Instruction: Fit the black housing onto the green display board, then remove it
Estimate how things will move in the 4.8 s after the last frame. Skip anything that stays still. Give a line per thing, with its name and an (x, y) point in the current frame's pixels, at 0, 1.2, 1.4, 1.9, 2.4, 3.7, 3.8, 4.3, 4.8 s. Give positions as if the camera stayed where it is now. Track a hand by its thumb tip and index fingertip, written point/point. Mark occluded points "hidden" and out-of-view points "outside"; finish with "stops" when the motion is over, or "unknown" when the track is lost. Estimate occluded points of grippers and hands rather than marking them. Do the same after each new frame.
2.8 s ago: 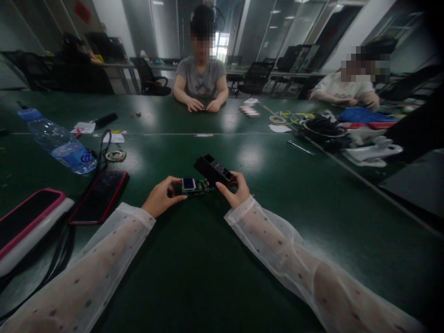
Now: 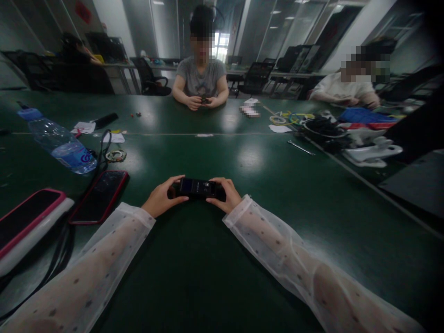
black plastic housing: (201, 189) (199, 193) (199, 193) (199, 192) (201, 186) (222, 172) (222, 172) (219, 176) (219, 177)
right hand: (208, 200)/(210, 182) (209, 202)/(209, 183) (209, 202)/(209, 183) (208, 201)/(209, 183) (208, 195)/(211, 174) (223, 182)/(234, 172) (223, 182)/(234, 173) (220, 186)/(230, 174) (216, 189)/(226, 174)

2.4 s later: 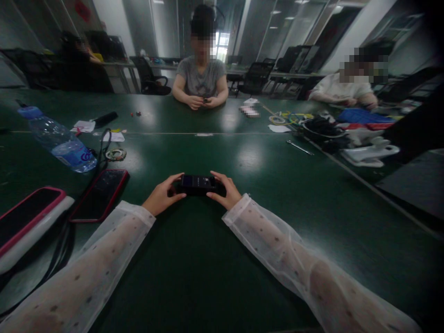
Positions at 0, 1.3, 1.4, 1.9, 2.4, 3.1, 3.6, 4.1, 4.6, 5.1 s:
black plastic housing: (201, 185) (222, 171) (222, 171) (219, 175) (218, 176) (217, 177) (217, 176) (220, 171) (204, 181) (200, 186)
right hand: (208, 194)/(211, 173) (222, 180)/(234, 171) (222, 181)/(234, 172) (220, 185)/(230, 173) (216, 188)/(225, 173) (214, 188)/(224, 174) (221, 187)/(225, 172) (221, 182)/(231, 168) (211, 192)/(215, 173) (208, 197)/(209, 179)

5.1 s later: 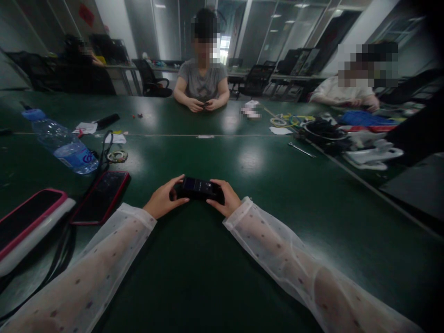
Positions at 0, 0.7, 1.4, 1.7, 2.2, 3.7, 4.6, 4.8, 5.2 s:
black plastic housing: (201, 189) (198, 196) (199, 195) (199, 194) (199, 193) (205, 186) (222, 174) stops
right hand: (209, 200)/(210, 181) (207, 209)/(209, 185) (208, 207)/(209, 186) (209, 204)/(210, 184) (208, 203)/(210, 184) (212, 196)/(213, 178) (224, 183)/(234, 173) stops

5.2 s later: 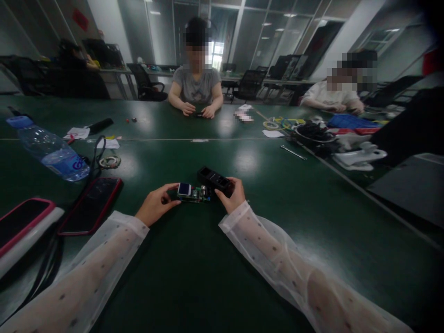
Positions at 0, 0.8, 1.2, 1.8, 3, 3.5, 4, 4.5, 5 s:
black plastic housing: (216, 181) (216, 182) (218, 176) (200, 187) (193, 198) stops
right hand: (218, 190)/(227, 179) (217, 191)/(225, 179) (221, 186)/(231, 174) (208, 198)/(213, 180) (202, 210)/(203, 187) stops

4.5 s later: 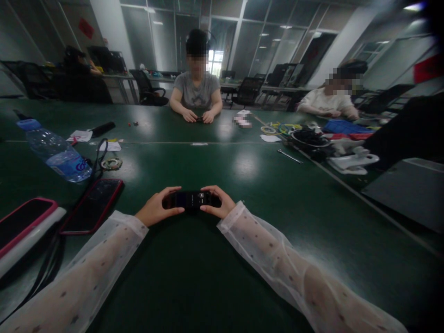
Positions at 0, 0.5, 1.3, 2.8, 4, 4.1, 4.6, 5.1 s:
black plastic housing: (193, 199) (193, 198) (195, 194) (218, 177) stops
right hand: (201, 210)/(203, 191) (202, 208)/(204, 190) (203, 203)/(205, 186) (222, 184)/(230, 178) stops

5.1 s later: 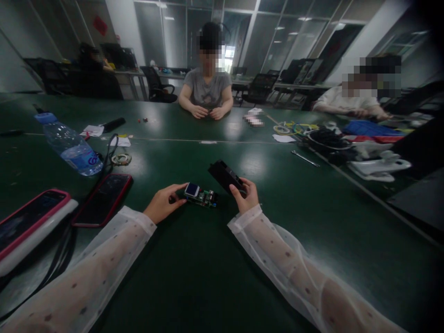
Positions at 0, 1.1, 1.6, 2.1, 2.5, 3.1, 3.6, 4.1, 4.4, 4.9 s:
black plastic housing: (228, 179) (213, 183) (205, 193) (203, 193) (204, 193) (204, 193) (206, 192) (205, 191) (204, 191) (203, 188)
left hand: (185, 201)/(190, 184) (187, 203)/(188, 185) (187, 201)/(186, 184) (84, 198)/(65, 178) (119, 205)/(109, 180) (124, 187)/(110, 175) (147, 187)/(137, 167) (190, 199)/(188, 181) (193, 197)/(190, 180) (197, 191)/(193, 178)
right hand: (231, 186)/(240, 179) (219, 195)/(228, 180) (212, 202)/(218, 186) (211, 202)/(216, 186) (211, 202)/(215, 185) (213, 201)/(217, 184) (213, 200)/(216, 184) stops

